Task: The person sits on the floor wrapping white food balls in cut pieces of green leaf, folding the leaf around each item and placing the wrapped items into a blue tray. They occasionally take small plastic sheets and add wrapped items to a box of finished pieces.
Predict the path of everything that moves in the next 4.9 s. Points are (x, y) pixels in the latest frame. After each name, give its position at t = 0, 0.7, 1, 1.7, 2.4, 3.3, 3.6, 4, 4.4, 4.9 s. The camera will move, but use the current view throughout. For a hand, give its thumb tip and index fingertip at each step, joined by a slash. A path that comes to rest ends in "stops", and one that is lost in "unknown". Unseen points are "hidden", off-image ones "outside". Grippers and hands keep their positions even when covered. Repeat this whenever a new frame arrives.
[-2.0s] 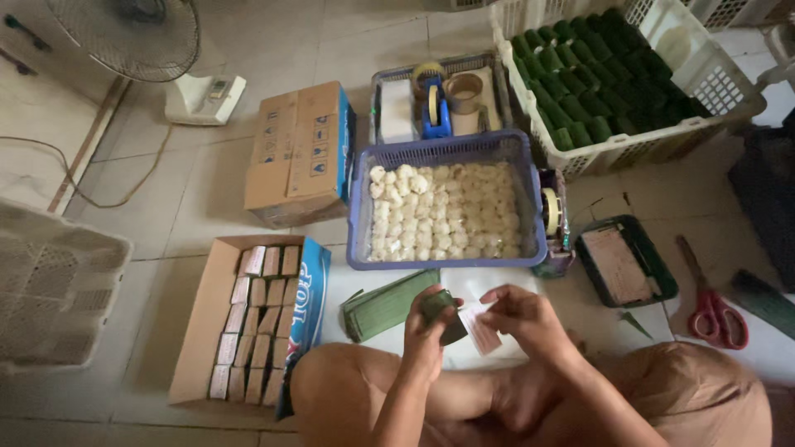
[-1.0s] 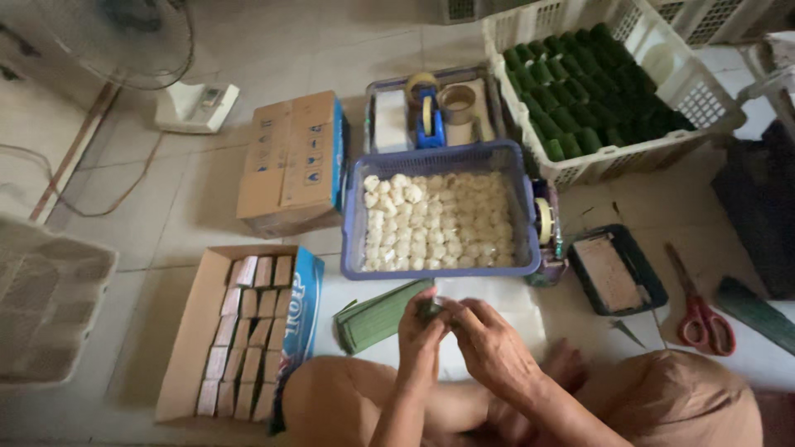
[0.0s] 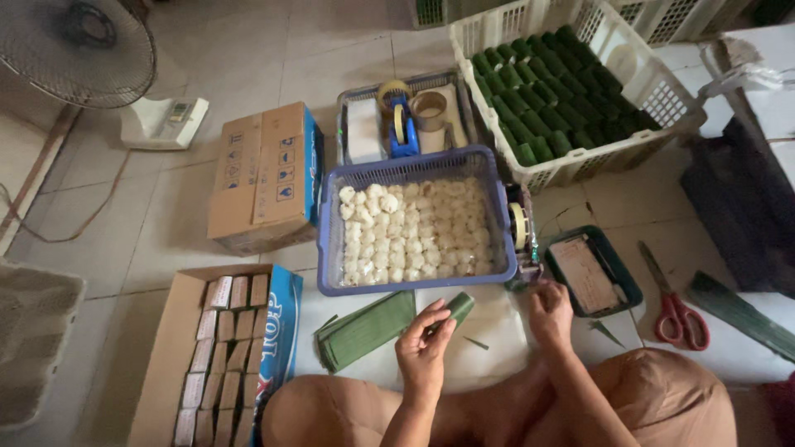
green leaf-wrapped parcel: (453, 312) (446, 316) (449, 316) (445, 314) (417, 333) (183, 285) (189, 280) (191, 287) stops
pink paper label: hidden hidden hidden (442, 307) hidden (184, 283) (188, 278) (191, 286) stops
left hand: (450, 324)/(445, 314) (439, 321)/(434, 312) (440, 323)/(435, 315) (445, 335)/(442, 329) (416, 346)/(408, 339) (189, 284)/(174, 272) (206, 281)/(181, 275) (271, 273)/(254, 266) (427, 352)/(403, 347) (397, 325)/(399, 324)
right hand: (533, 285)/(538, 280) (517, 265)/(517, 258) (523, 263)/(522, 263) (511, 292)/(508, 286) (426, 341)/(415, 319) (363, 341)/(361, 312) (369, 334)/(370, 316) (434, 332)/(437, 323) (467, 354)/(482, 342) (442, 356)/(443, 337)

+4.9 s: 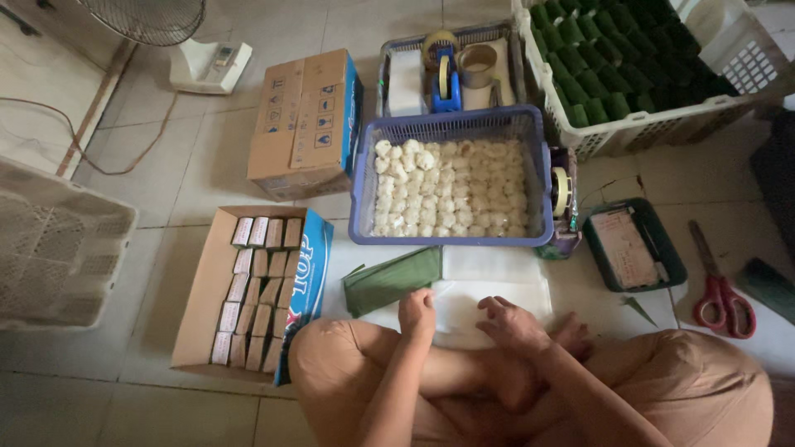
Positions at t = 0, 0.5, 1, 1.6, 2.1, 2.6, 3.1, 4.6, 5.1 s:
small clear plastic sheet: (470, 313) (453, 314) (402, 137) (442, 183) (465, 273) (448, 279) (437, 268) (500, 278) (437, 290)
white food ball: hidden hidden hidden (438, 188) (471, 275) (447, 289) (437, 280) (506, 277) (438, 289)
green leaf wrapper: hidden hidden hidden hidden hidden hidden hidden (387, 277) (411, 302)
left hand: (432, 286)/(434, 285) (449, 307)/(450, 308) (409, 136)/(410, 106) (452, 182)/(449, 179) (450, 274)/(459, 272) (424, 267)/(444, 259) (447, 279)/(434, 260) (375, 267)/(368, 264) (407, 263)/(446, 257)
right hand: (475, 320)/(478, 302) (472, 312)/(474, 299) (469, 308)/(468, 300) (472, 298)/(469, 289) (472, 290)/(476, 262) (452, 318)/(454, 281) (454, 303)/(467, 263) (502, 278)/(502, 270) (451, 292)/(450, 276)

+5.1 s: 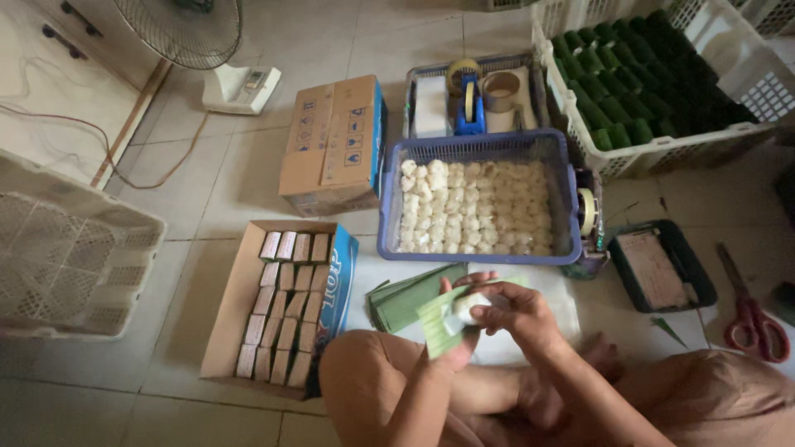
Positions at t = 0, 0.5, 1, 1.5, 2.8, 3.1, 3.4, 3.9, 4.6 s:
green leaf wrapper: (445, 320) (487, 286) (494, 283) (494, 315) (476, 301) (487, 297) (490, 304) (496, 320) (499, 299)
pink paper label: hidden hidden hidden hidden hidden hidden hidden (643, 263) (562, 321)
left hand: (441, 281)/(478, 276) (489, 290)/(474, 266) (481, 294)/(477, 261) (492, 309)/(471, 289) (437, 290)/(453, 290) (481, 300)/(475, 279) (501, 307)/(491, 287) (503, 311)/(500, 297) (510, 294)/(495, 269)
right hand: (483, 311)/(481, 296) (492, 307)/(495, 289) (493, 307)/(503, 280) (498, 318)/(507, 305) (493, 299)/(498, 287) (500, 302)/(503, 291) (516, 304)/(515, 294) (638, 285)/(657, 271) (583, 302)/(575, 300)

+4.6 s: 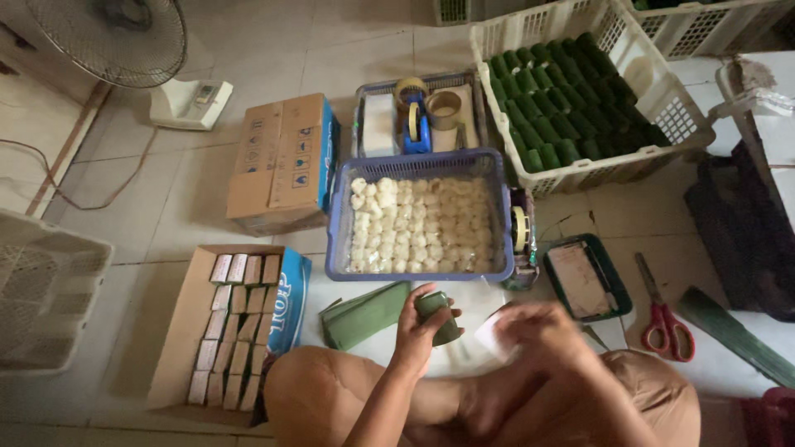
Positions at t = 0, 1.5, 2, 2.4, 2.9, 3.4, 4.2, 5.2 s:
green leaf wrapper: (437, 317) (446, 319) (461, 310) (458, 302) (433, 304) (393, 320) (269, 309) hidden
pink paper label: (496, 335) (446, 314) hidden hidden hidden (393, 321) hidden hidden
left hand: (446, 312)/(434, 288) (433, 310)/(437, 304) (451, 308)/(448, 300) (448, 315)/(446, 310) (428, 316)/(422, 307) (384, 327)/(379, 310) (282, 297)/(276, 295) (427, 337)/(402, 316)
right hand: (513, 317)/(507, 314) (463, 305)/(460, 283) (524, 263)/(520, 264) (525, 284)/(529, 281) (444, 313)/(458, 304) (408, 312)/(397, 306) (402, 314)/(401, 295) (461, 352)/(472, 322)

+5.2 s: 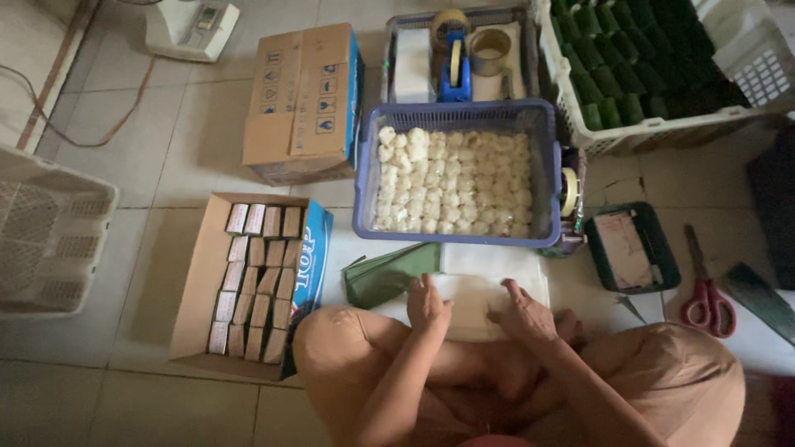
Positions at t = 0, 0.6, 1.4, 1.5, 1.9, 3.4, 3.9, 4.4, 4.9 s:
small clear plastic sheet: (475, 307) (479, 287) (340, 124) (397, 121) (407, 127) hidden hidden hidden (492, 223)
left hand: (455, 298)/(429, 275) (489, 305)/(485, 266) (368, 130)/(358, 96) (403, 130)/(399, 119) (424, 120)/(424, 127) unknown
right hand: (488, 314)/(501, 285) (490, 295)/(492, 290) (477, 277)/(476, 263) (472, 284)/(469, 272) (466, 280)/(457, 275) unknown

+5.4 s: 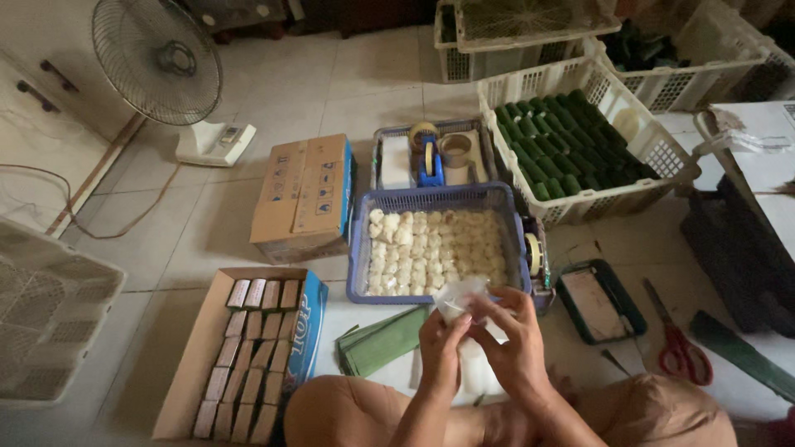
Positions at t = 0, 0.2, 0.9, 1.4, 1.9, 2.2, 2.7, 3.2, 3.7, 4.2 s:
small clear plastic sheet: (463, 302) (452, 310) (486, 318) (484, 341) (444, 339) hidden hidden hidden hidden hidden
white food ball: (457, 310) (456, 317) (494, 321) (495, 342) (447, 337) hidden hidden hidden hidden hidden
green leaf wrapper: hidden hidden (393, 339) (400, 346) (452, 331) (459, 329) (451, 320) (428, 316) (451, 325) (453, 333)
left hand: (466, 318)/(468, 303) (459, 315)/(461, 307) (375, 349)/(359, 331) (388, 322)/(390, 323) (419, 321)/(449, 307) (449, 317)/(444, 308) (450, 325)/(430, 301) (431, 321)/(411, 304) (444, 329)/(440, 316) (456, 335)/(448, 318)
right hand: (474, 331)/(480, 299) (470, 340)/(472, 310) (500, 330)/(496, 317) (494, 343)/(488, 331) (458, 346)/(456, 327) (465, 340)/(464, 334) (484, 335)/(479, 340) (567, 360)/(568, 358) (489, 352)/(493, 327) (490, 337)/(488, 316)

